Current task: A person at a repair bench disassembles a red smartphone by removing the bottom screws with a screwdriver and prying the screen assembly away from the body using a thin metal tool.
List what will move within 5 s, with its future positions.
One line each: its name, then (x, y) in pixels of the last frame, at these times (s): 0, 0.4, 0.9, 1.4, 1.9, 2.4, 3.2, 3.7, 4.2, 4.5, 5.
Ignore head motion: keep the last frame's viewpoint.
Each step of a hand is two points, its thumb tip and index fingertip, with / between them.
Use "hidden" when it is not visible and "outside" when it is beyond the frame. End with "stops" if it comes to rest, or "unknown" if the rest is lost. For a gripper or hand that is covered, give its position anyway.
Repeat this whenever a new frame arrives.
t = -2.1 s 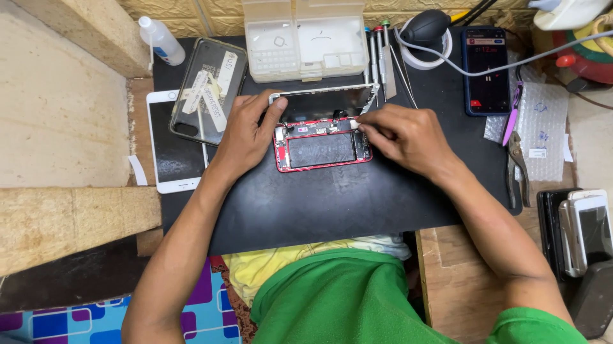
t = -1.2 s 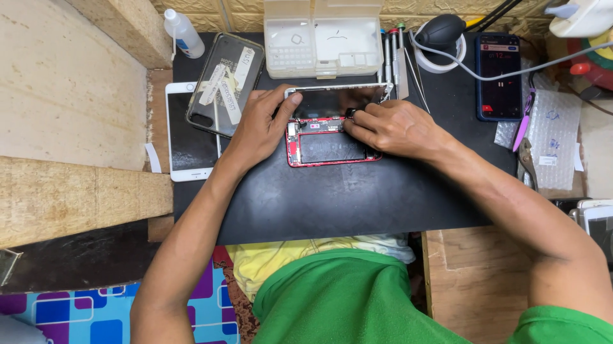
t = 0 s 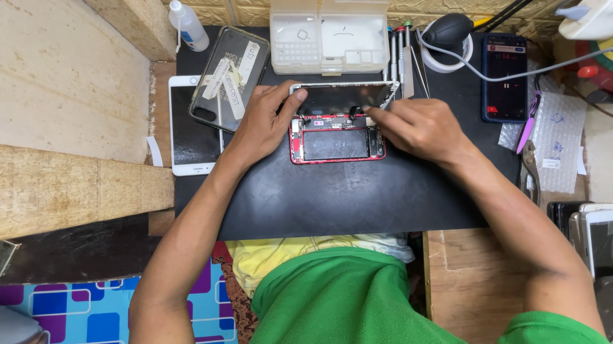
right hand: (379, 121)/(371, 114) (365, 131)/(363, 129) (361, 121)/(359, 123) (359, 118)/(359, 120) (362, 123)/(355, 120) (365, 137)/(356, 130) (308, 129)/(312, 128) (307, 129)/(312, 128) (307, 127)/(308, 124) (310, 129)/(308, 126) (414, 82)/(414, 67)

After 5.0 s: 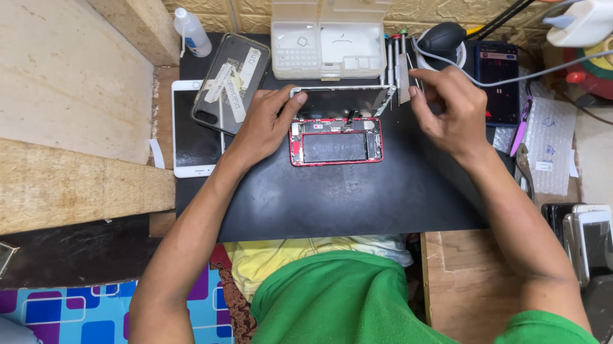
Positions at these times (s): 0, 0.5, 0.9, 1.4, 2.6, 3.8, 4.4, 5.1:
white phone screen assembly: (343, 101) (343, 100) (348, 86) (349, 65) (368, 58) (361, 57) stops
left hand: (300, 99)/(304, 103) (298, 104)/(304, 92) (298, 91)/(299, 68) (313, 79)/(295, 48) (332, 91)/(314, 52) (309, 89)/(311, 56) (313, 91)/(313, 60) (325, 171)/(315, 123)
right hand: (410, 86)/(410, 72) (391, 100)/(389, 90) (398, 80)/(399, 67) (396, 56)/(395, 44) (413, 128)/(412, 125) (341, 103)/(343, 98) (342, 104)/(342, 100) (336, 55)/(335, 48)

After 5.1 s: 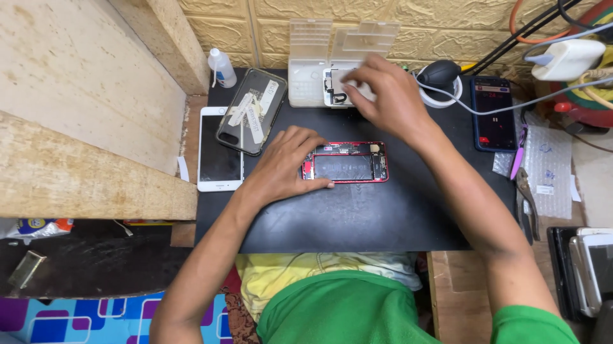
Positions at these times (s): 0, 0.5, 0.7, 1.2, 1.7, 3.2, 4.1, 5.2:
metal SIM ejector pin: hidden hidden hidden (361, 123) (373, 132) hidden hidden (373, 137)
left hand: (334, 187)/(325, 144) (333, 179)/(324, 140) (335, 177)/(326, 144) (326, 169)/(331, 138) (324, 169)/(329, 145) (334, 188)/(331, 141) (335, 188)/(332, 146) (332, 177)/(331, 141)
right hand: (345, 86)/(344, 81) (315, 77)/(316, 70) (311, 71)/(310, 69) (364, 126)/(364, 119) (376, 133)/(374, 129) (352, 155)/(355, 155) (356, 162)/(352, 152) (381, 135)/(374, 132)

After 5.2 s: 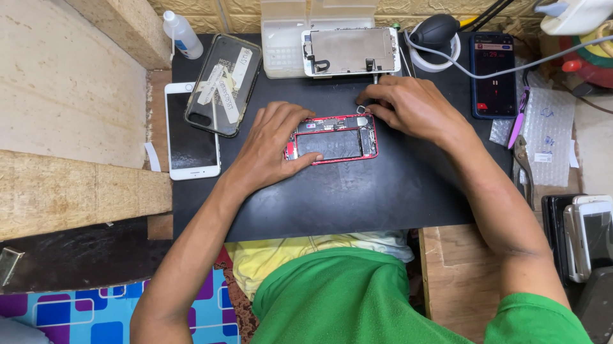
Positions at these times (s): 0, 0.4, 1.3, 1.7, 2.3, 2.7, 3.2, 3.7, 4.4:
metal SIM ejector pin: (361, 109) (362, 109) (369, 107) (369, 108) (374, 110) (350, 102) hidden hidden hidden
left hand: (316, 157)/(314, 117) (318, 159)/(314, 117) (318, 170)/(316, 130) (311, 171)/(317, 127) (310, 158)/(314, 116) (312, 145)/(312, 119) (314, 147)/(315, 131) stops
right hand: (370, 106)/(362, 103) (369, 107)/(362, 107) (378, 112)/(377, 103) (379, 114)/(379, 104) (378, 120)/(380, 114) (352, 106)/(351, 94) (329, 120)/(330, 111) stops

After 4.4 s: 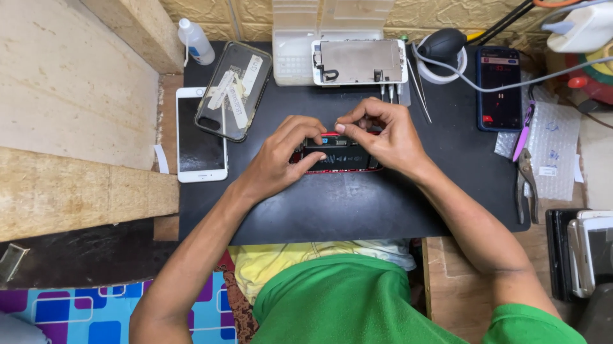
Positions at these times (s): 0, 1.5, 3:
red SIM card tray: (330, 135) (329, 126) (285, 44)
right hand: (338, 130)/(340, 121) (339, 122)/(338, 123) (298, 31)/(297, 33)

